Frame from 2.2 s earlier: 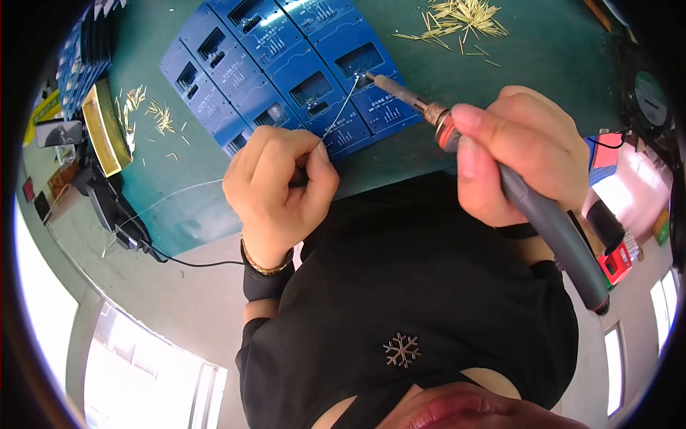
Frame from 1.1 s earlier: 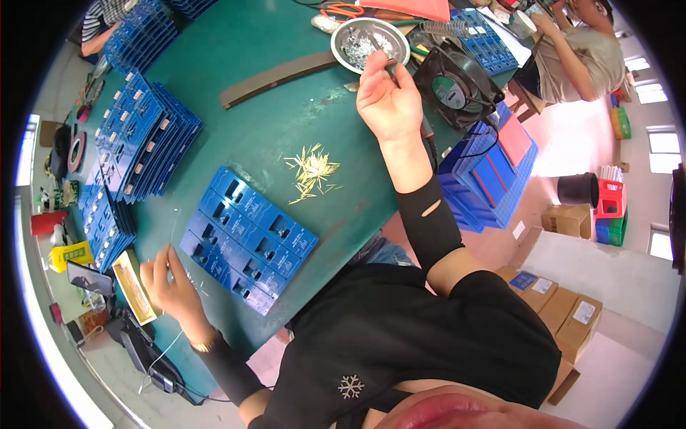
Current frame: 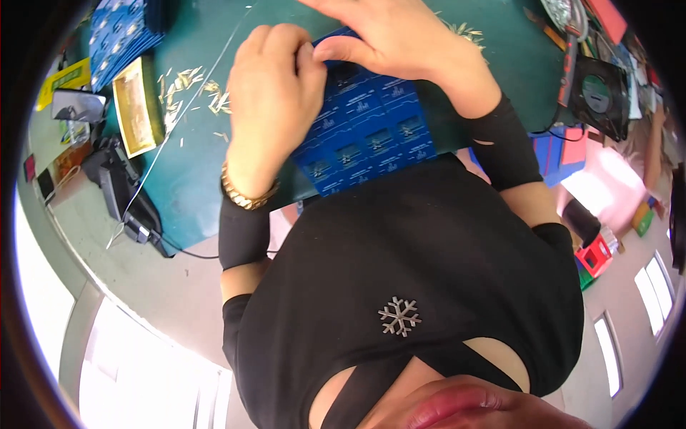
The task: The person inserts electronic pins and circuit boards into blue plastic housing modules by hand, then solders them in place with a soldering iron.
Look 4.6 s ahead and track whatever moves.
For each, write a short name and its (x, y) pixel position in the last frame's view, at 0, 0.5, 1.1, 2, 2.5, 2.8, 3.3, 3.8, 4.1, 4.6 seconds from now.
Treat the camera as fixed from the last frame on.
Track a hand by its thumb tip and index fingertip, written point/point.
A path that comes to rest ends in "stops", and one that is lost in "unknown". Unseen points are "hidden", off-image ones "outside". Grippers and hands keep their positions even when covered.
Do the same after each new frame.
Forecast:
blue circuit board panel: (359, 113) (352, 113) (360, 105) (247, 42) (227, 74) (221, 32) hidden hidden hidden hidden
blue circuit board panel: (116, 32) (116, 32) (116, 32) (116, 32) (116, 32) (116, 32) (116, 32) (116, 32) (116, 32) (112, 17)
left hand: (312, 48)/(308, 43) (317, 28)/(305, 33) (315, 16)/(313, 28) (137, 10)/outside (142, 20)/(146, 4) (143, 21)/(140, 6) (127, 27)/(94, 28) (147, 29)/(101, 42) (156, 30)/(127, 26) (141, 29)/(132, 21)
right hand: (307, 48)/outside (398, 57)/(388, 25) (446, 60)/(416, 49) (424, 111)/(314, 70) (360, 45)/(353, 49) outside unknown

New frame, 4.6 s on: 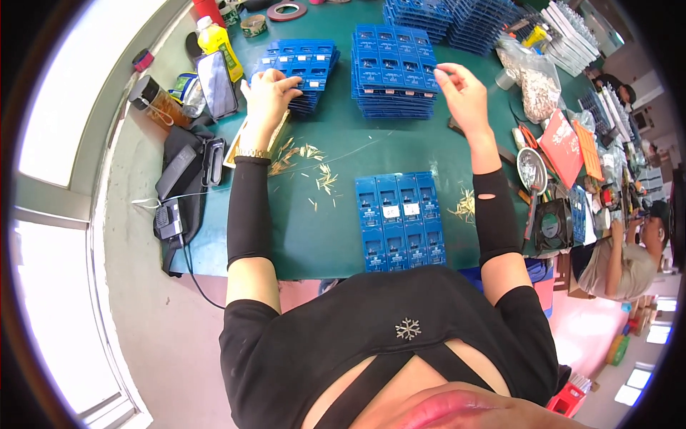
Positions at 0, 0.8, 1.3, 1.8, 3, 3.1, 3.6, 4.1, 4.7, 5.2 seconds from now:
blue circuit board panel: (296, 64) (368, 151) (413, 217) (398, 222) (399, 214) stops
left hand: (296, 94)/(297, 82) (302, 160)/(304, 132) (350, 248)/(343, 227) (369, 251)/(358, 217) (360, 237)/(363, 226) (346, 215)/(347, 204) (324, 195)/(323, 192) (311, 181)/(309, 182) (331, 186)/(329, 182) (331, 185)/(328, 182)
right hand: (432, 76)/(436, 69) (410, 180)/(407, 151) (453, 204)/(444, 186) (434, 213)/(439, 195) (380, 283)/(367, 237) (378, 281)/(369, 232) (396, 235)/(395, 202) (455, 180)/(457, 178) (426, 179)/(421, 168) (428, 185)/(436, 147)

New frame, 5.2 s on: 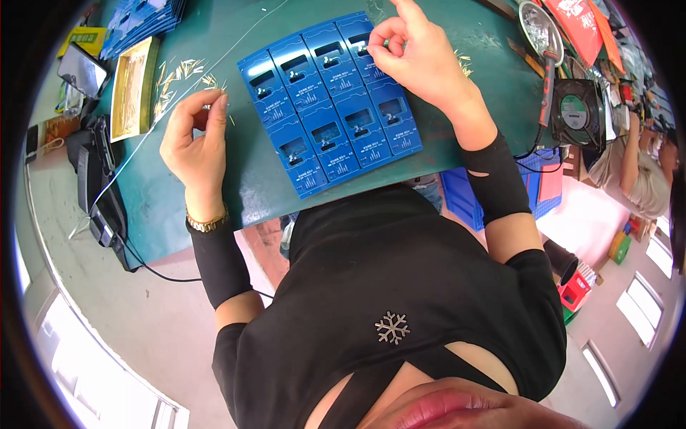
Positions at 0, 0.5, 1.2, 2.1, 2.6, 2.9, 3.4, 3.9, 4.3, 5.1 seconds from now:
left hand: (223, 97)/(215, 95) (223, 98)/(215, 97) (220, 101)/(213, 100) (239, 101)/(232, 97) (228, 102)/(221, 100) (228, 102)/(224, 98) (197, 115)/(198, 108) (542, 296)/(543, 291) (460, 336)/(535, 335) (446, 380)/(500, 380)
right hand: (377, 48)/outside (380, 46)/outside (371, 46)/outside (401, 45)/(391, 32) (419, 48)/(396, 37) (472, 30)/(468, 19) (453, 54)/(452, 49) (463, 50)/(463, 46) stops

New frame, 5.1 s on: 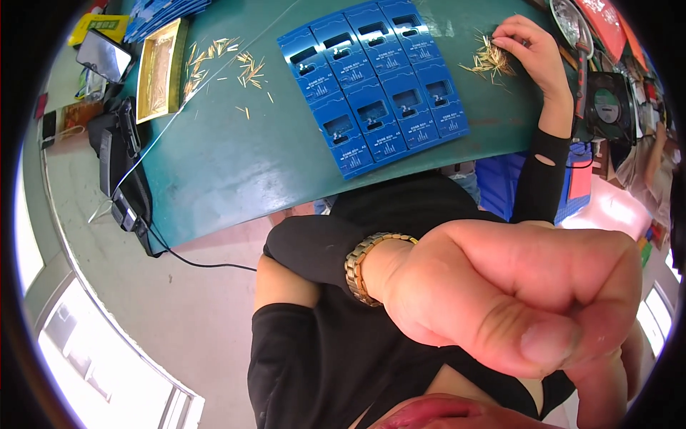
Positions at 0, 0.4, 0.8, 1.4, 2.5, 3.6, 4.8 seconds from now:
left hand: (549, 356)/(577, 359) (553, 313)/(583, 339) (279, 178)/(287, 133) (275, 175)/(274, 180) (233, 69)/(230, 62) (276, 72)/(272, 65) (295, 62)/(291, 60)
right hand: (499, 41)/(499, 37) (496, 37)/(497, 34) (501, 35)/(503, 33) (438, 11)/(427, 2) (419, 25)/outside (410, 16)/(415, 1) (410, 27)/outside

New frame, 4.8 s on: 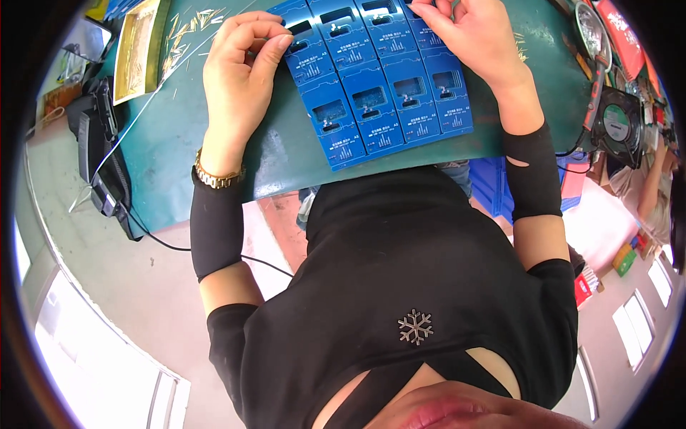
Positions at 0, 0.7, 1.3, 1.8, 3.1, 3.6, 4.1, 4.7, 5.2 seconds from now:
left hand: (286, 36)/(282, 33) (280, 36)/(278, 36) (291, 48)/(293, 37) (260, 55)/(269, 20) (231, 16)/(237, 6) (263, 23)/(265, 6) (284, 34)/(287, 16) (291, 42)/(277, 2) (287, 51)/(288, 35)
right hand: (423, 7)/outside (427, 15)/(426, 2) outside outside (430, 6)/outside (425, 4)/outside (425, 8)/(423, 2) (442, 15)/outside (514, 34)/(514, 26)

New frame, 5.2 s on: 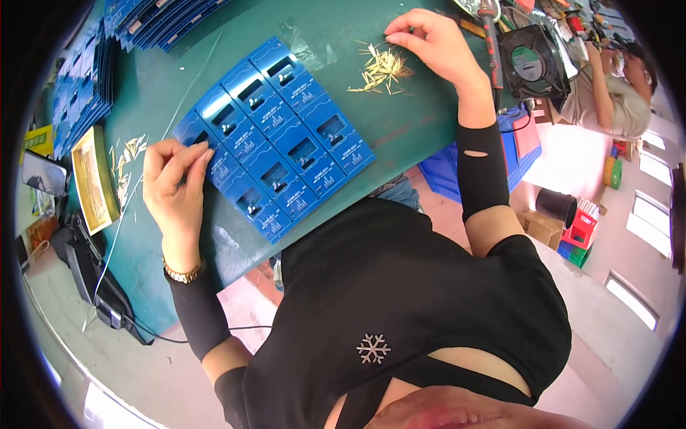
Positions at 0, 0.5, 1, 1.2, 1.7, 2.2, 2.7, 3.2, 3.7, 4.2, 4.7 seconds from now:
left hand: (205, 154)/(198, 141) (202, 172)/(188, 135) (145, 155)/(132, 141) (140, 138)/(132, 129) (128, 133)/(123, 135) (122, 139)/(121, 133) (124, 143)/(125, 135) (195, 142)/(191, 141) (194, 145)/(191, 144) stops
right hand: (393, 37)/(390, 29) (397, 27)/(399, 26) (397, 23)/(391, 18) (394, 23)/(392, 19) (291, 41)/(284, 42) (285, 67)/(280, 62) (289, 72)/(283, 68) (301, 69)/(288, 70) stops

